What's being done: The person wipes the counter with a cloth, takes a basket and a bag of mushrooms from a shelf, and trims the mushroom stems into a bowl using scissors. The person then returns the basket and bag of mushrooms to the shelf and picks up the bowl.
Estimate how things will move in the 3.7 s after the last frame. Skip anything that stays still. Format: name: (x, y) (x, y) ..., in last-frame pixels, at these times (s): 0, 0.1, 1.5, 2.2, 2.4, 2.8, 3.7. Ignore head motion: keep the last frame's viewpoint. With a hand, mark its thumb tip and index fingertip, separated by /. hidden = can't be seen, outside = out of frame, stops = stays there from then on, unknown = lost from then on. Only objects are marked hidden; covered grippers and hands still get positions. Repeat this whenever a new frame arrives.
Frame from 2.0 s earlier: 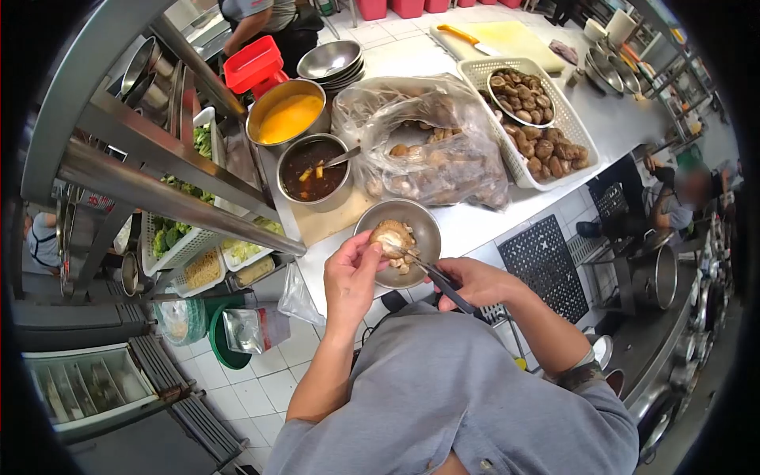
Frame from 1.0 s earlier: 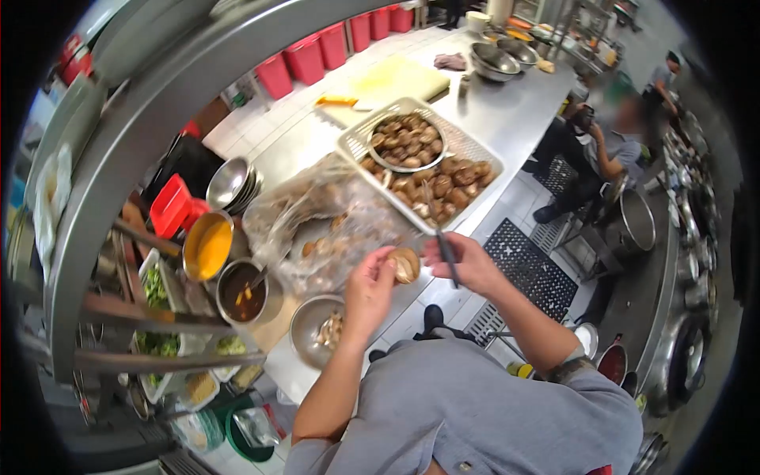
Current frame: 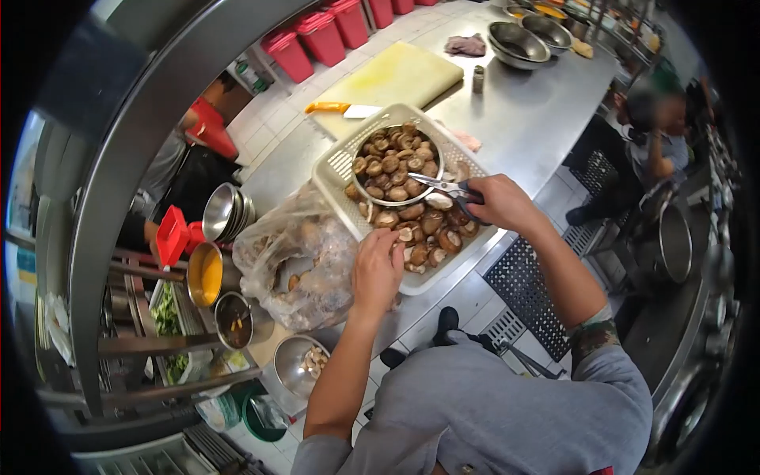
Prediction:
dark-handled scissors: (451, 189) (438, 202) (414, 234) stops
steel bowl with mushroom stems: (303, 366) (303, 366) (302, 361) (295, 365) (278, 302) (265, 177) (299, 359)
white plastic basket of mushrooms: (406, 196) (406, 196) (406, 196) (406, 196) (406, 196) (429, 206) (425, 208)
left hand: (400, 251)/(397, 238) (374, 280)/(368, 267) (279, 385)/(281, 375) (280, 393)/(279, 382) (261, 340)/(262, 328) (257, 207)/(260, 201) (289, 383)/(286, 379)
right hand: (470, 207)/(474, 198) (456, 219)/(460, 207) (387, 330)/(393, 316) (490, 248)/(498, 231) (468, 270)/(468, 243) (481, 283)/(493, 261) (462, 283)/(477, 269)

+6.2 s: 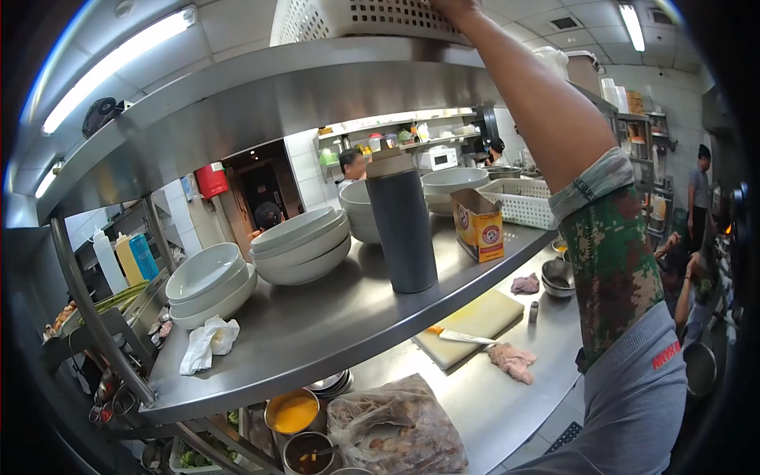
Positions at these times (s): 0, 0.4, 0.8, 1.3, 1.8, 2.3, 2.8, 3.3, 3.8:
clear plastic bag of mushrooms: (395, 430) (395, 430) (393, 429) (402, 423) (415, 423) (448, 429) (620, 387) (724, 182) (712, 165)

